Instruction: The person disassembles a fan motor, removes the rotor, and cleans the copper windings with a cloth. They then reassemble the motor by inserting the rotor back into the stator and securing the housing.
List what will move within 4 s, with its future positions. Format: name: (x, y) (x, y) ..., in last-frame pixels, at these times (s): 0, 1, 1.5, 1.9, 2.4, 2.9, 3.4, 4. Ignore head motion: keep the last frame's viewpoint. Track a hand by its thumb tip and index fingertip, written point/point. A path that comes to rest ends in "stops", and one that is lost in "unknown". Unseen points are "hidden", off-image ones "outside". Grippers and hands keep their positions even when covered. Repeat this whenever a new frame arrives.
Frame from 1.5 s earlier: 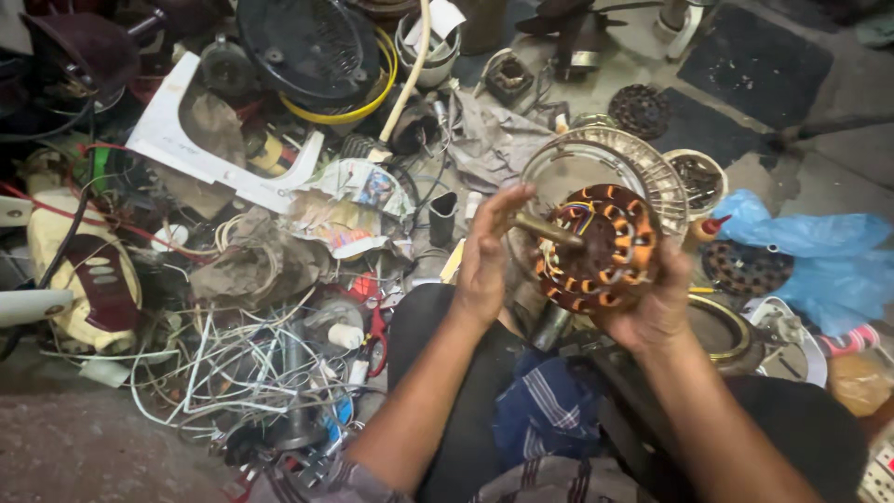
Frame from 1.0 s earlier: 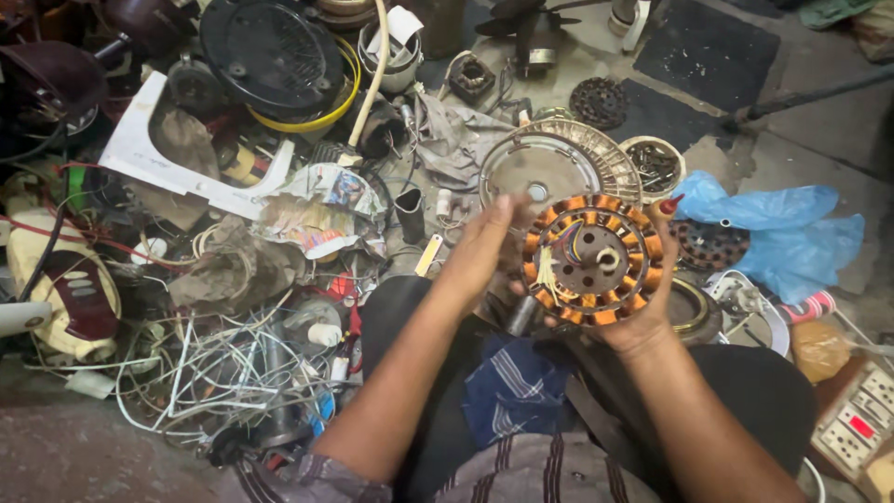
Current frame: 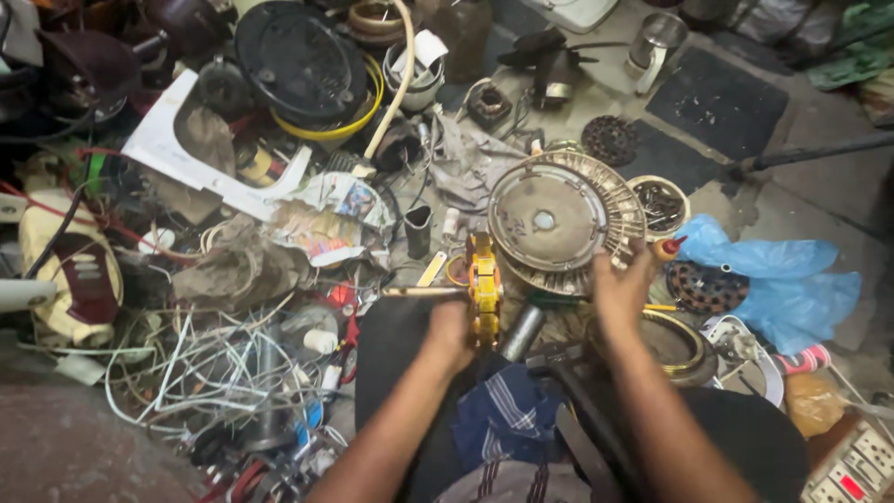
copper-wound stator with shaft: (483, 291) (540, 243) (536, 247) (525, 251) (539, 231) (533, 231) (539, 231) (543, 233)
round silver motor cover: (546, 218) (628, 211) stops
left hand: (465, 272)/(485, 275) (537, 209)/(524, 202) (538, 216)/(525, 208) (527, 208)/(521, 207) (526, 190)/(531, 184) (525, 191)/(528, 180) (529, 195)/(533, 183) (533, 197)/(536, 184)
right hand: (594, 249)/(620, 236) (664, 247)/(657, 250) (687, 272)/(685, 274) (561, 254)/(563, 240) (552, 255)/(554, 226) (561, 251)/(554, 220) (564, 241)/(560, 219) (557, 246)/(551, 226)

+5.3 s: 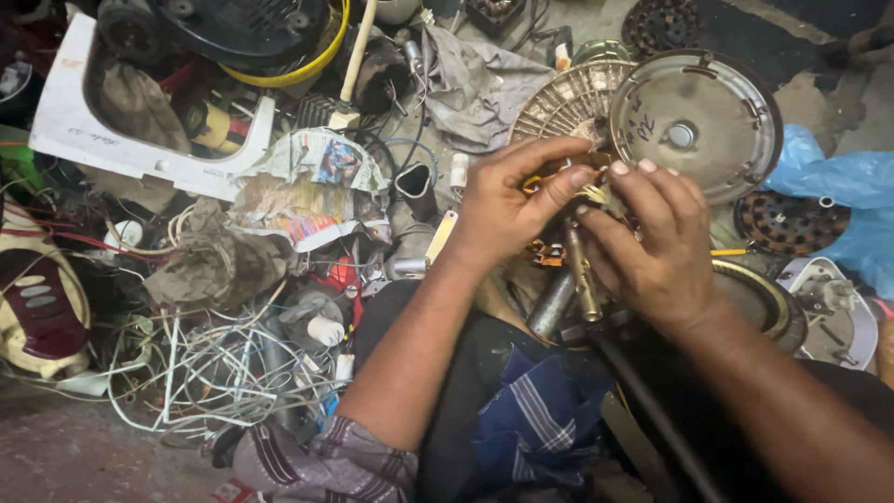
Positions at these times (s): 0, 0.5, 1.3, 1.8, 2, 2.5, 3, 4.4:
copper-wound stator with shaft: (566, 212) (560, 213) (550, 244) (553, 247) (553, 258) (572, 252) (577, 201) (558, 208)
left hand: (585, 175)/(582, 143) (574, 169)/(573, 140) (588, 202)/(597, 174) (589, 200)/(599, 172) (590, 199)/(601, 174) (579, 186)/(578, 169) (509, 138)/(517, 145) (531, 143)/(549, 150)
right hand: (587, 229)/(583, 209) (595, 246)/(577, 219) (587, 305)/(582, 281) (583, 299)/(578, 287) (577, 300)/(563, 288) (671, 226)/(632, 210) (629, 209)/(612, 202) (553, 198)/(560, 192)

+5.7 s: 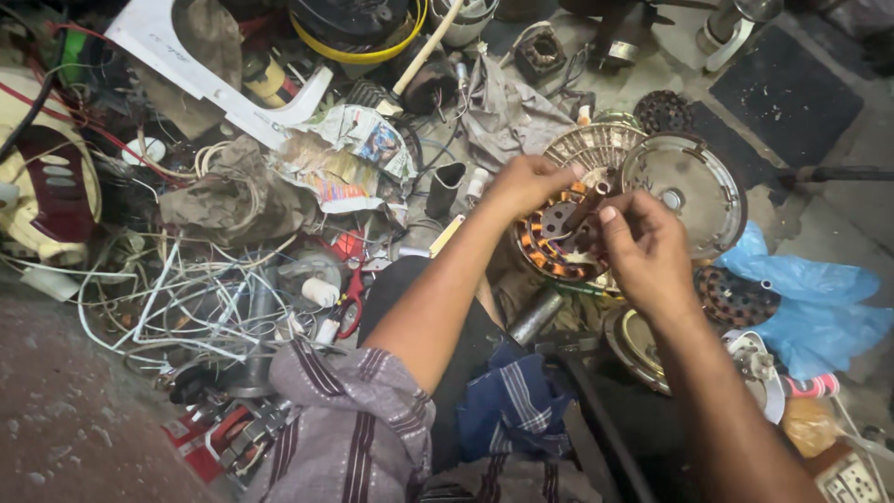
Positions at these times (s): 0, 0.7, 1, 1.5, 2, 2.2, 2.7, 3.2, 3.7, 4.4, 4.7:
copper-wound stator with shaft: (566, 232) (566, 225) (558, 222) (551, 224) (572, 228) (583, 235) (571, 207) (568, 217) (564, 220) (575, 218) (573, 219)
left hand: (570, 168)/(553, 177) (547, 212)/(537, 201) (541, 208)/(539, 200) (538, 220)/(545, 195) (561, 215)/(566, 199) (576, 218)/(573, 195) (561, 220)/(568, 189) (558, 222)/(571, 202) (565, 220)/(575, 186) (584, 231)/(592, 195) (581, 229)/(594, 198)
right hand: (606, 210)/(602, 217) (601, 205)/(597, 214) (598, 220)/(606, 217) (585, 237)/(580, 216) (611, 229)/(609, 221) (621, 219)/(617, 213) (625, 217)/(630, 214) (638, 229)/(634, 223) (646, 242)/(651, 240) (650, 279)/(636, 249) (642, 264)/(653, 256)

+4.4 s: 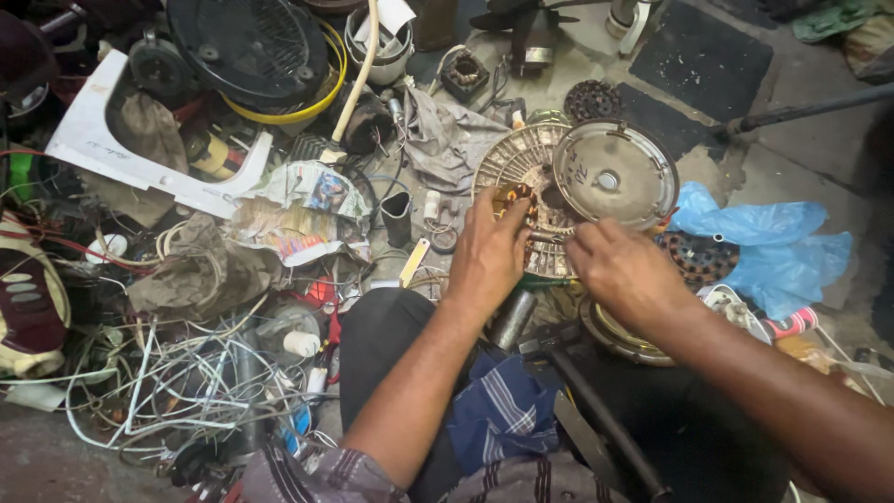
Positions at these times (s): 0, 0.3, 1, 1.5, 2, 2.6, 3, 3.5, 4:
copper-wound stator with shaft: (514, 224) (512, 225) (525, 218) (528, 219) (521, 218) (523, 226) (528, 219) (534, 213) (536, 211)
left hand: (525, 233)/(524, 199) (522, 232)/(527, 201) (527, 234)/(541, 194) (536, 224)/(546, 190) (537, 218)/(538, 186) (508, 211)/(523, 177) (534, 213)/(528, 171) (540, 200)/(528, 161) (538, 197)/(530, 163)
right hand: (597, 266)/(577, 239) (585, 254)/(592, 243) (593, 246)/(599, 236) (623, 253)/(607, 243) (658, 261)/(661, 243) (569, 228)/(577, 221) (600, 224)/(603, 216) (617, 224)/(613, 219) (626, 230)/(630, 228)

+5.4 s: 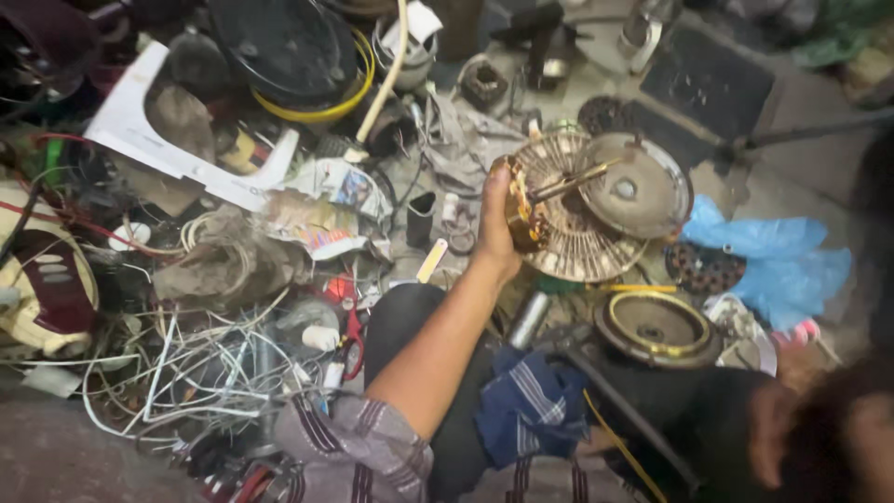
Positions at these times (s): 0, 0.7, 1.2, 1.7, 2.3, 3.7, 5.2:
copper-wound stator with shaft: (520, 204) (497, 179) (498, 178) (501, 182) (490, 178) (496, 182) (506, 192)
flat dark metal file: hidden (577, 223) (582, 206) (592, 222) (655, 228) (590, 204) (571, 233)
left hand: (504, 169)/(527, 154) (493, 173)/(480, 125) (497, 175)/(477, 124) (480, 159)/(484, 140) (467, 168)/(518, 182) (466, 161)/(510, 176) (487, 172)/(519, 180)
right hand: (740, 420)/(736, 407) (582, 290)/(602, 225) (588, 280)/(600, 210) (599, 284)/(615, 215) (652, 299)/(684, 231) (592, 268)/(612, 199) (583, 289)/(590, 216)

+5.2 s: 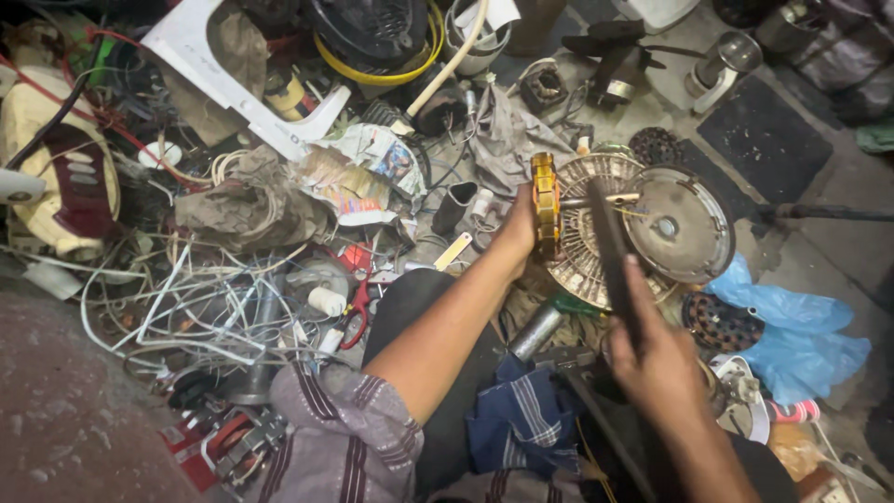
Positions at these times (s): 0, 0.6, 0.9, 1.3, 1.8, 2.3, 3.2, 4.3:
copper-wound stator with shaft: (545, 205) (557, 211) (573, 228) (834, 404) (852, 496) outside (885, 474) (839, 422)
motor housing with gold ring: (672, 363) (672, 363) (672, 363) (672, 363) (672, 363) (673, 384) (729, 333) (697, 333)
left hand: (530, 181)/(561, 196) (550, 188)/(588, 215) (574, 218)/(593, 215) (798, 399)/(756, 324) (684, 378)/(666, 351) (646, 375)/(633, 368) (671, 343)/(684, 304) (648, 336)/(653, 296)
right hand: (615, 325)/(640, 253) outside/(685, 464) outside outside/(817, 392) outside/(877, 449) outside outside (748, 448)/outside

